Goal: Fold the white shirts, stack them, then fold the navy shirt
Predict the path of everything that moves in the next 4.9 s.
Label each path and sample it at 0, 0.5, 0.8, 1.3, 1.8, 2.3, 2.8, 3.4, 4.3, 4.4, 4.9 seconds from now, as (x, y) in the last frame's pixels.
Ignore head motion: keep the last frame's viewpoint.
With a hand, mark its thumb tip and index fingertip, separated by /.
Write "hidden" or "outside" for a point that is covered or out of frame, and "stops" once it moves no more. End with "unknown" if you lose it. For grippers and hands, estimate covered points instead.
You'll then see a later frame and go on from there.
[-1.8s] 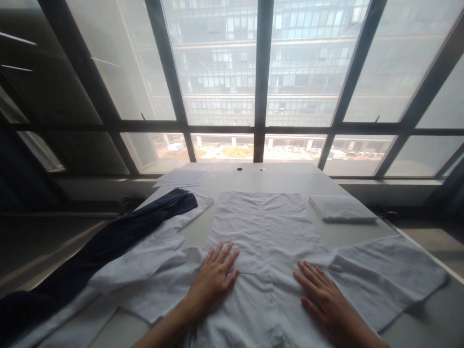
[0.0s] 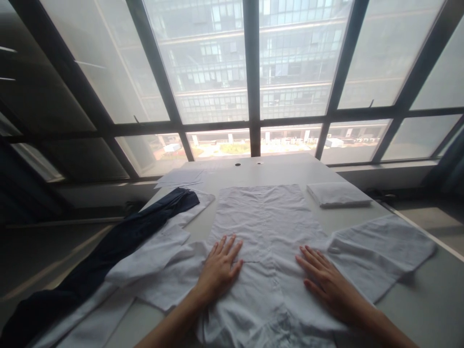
left hand: (241, 260)/(242, 242) (241, 259)/(242, 241) (241, 259)/(243, 241) (241, 259)/(243, 241) (241, 259)/(243, 242) (241, 259)/(243, 242) (242, 259)/(243, 242) (266, 291)/(271, 265) unknown

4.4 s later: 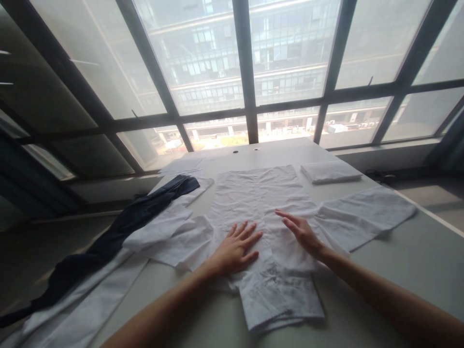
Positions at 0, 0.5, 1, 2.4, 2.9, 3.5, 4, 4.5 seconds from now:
right hand: (284, 219)/(274, 214) (317, 201)/(304, 196) (305, 204)/(289, 202) (314, 205)/(304, 199) (298, 207)/(280, 210) (305, 202)/(289, 200) (297, 207)/(281, 209) (285, 226)/(272, 229)

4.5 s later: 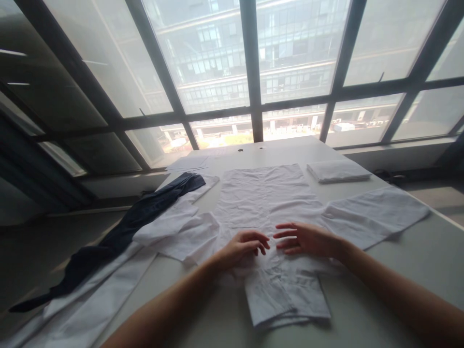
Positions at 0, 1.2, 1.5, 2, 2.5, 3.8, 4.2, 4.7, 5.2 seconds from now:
left hand: (260, 243)/(266, 240) (233, 212)/(246, 206) (238, 214)/(248, 209) (238, 214)/(247, 210) (237, 214)/(244, 210) (242, 219)/(245, 215) (243, 219)/(245, 216) (223, 211)/(225, 208) (258, 241)/(264, 229)
right hand: (291, 224)/(277, 227) (301, 209)/(288, 203) (300, 210)/(290, 203) (299, 211)/(292, 202) (298, 211)/(290, 204) (321, 201)/(320, 194) (303, 206)/(293, 203) (310, 204)/(304, 198) (300, 198)/(291, 194)

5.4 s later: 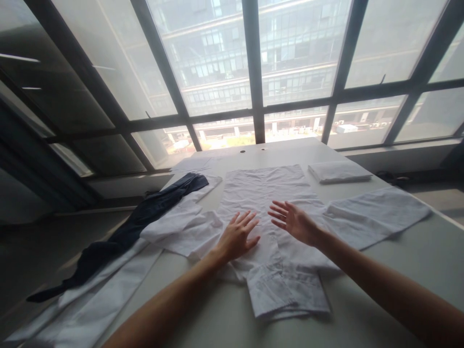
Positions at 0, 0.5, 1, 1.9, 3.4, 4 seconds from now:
right hand: (284, 202)/(274, 201) (318, 189)/(311, 185) (307, 186)/(298, 184) (286, 211)/(281, 204) (279, 223)/(274, 211) (271, 209)/(263, 211)

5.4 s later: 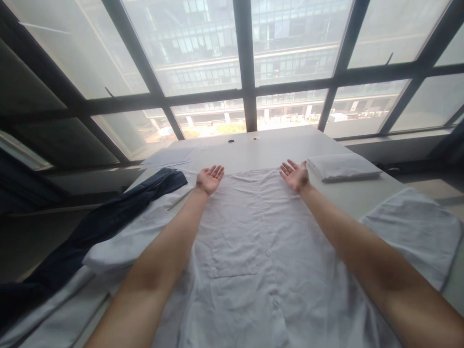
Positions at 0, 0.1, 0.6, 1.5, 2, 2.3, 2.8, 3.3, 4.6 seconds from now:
left hand: (212, 170)/(217, 165) (228, 167)/(234, 164) (208, 170)/(212, 166) (230, 194)/(228, 183) (255, 280)/(254, 251) (252, 271)/(253, 245) (261, 291)/(264, 261) stops
right hand: (304, 161)/(286, 159) (289, 162)/(271, 161) (316, 160)/(298, 159) (301, 175)/(292, 171) (292, 252)/(289, 230) (290, 242)/(288, 222) (296, 250)/(289, 234) (313, 235)/(304, 226) unknown

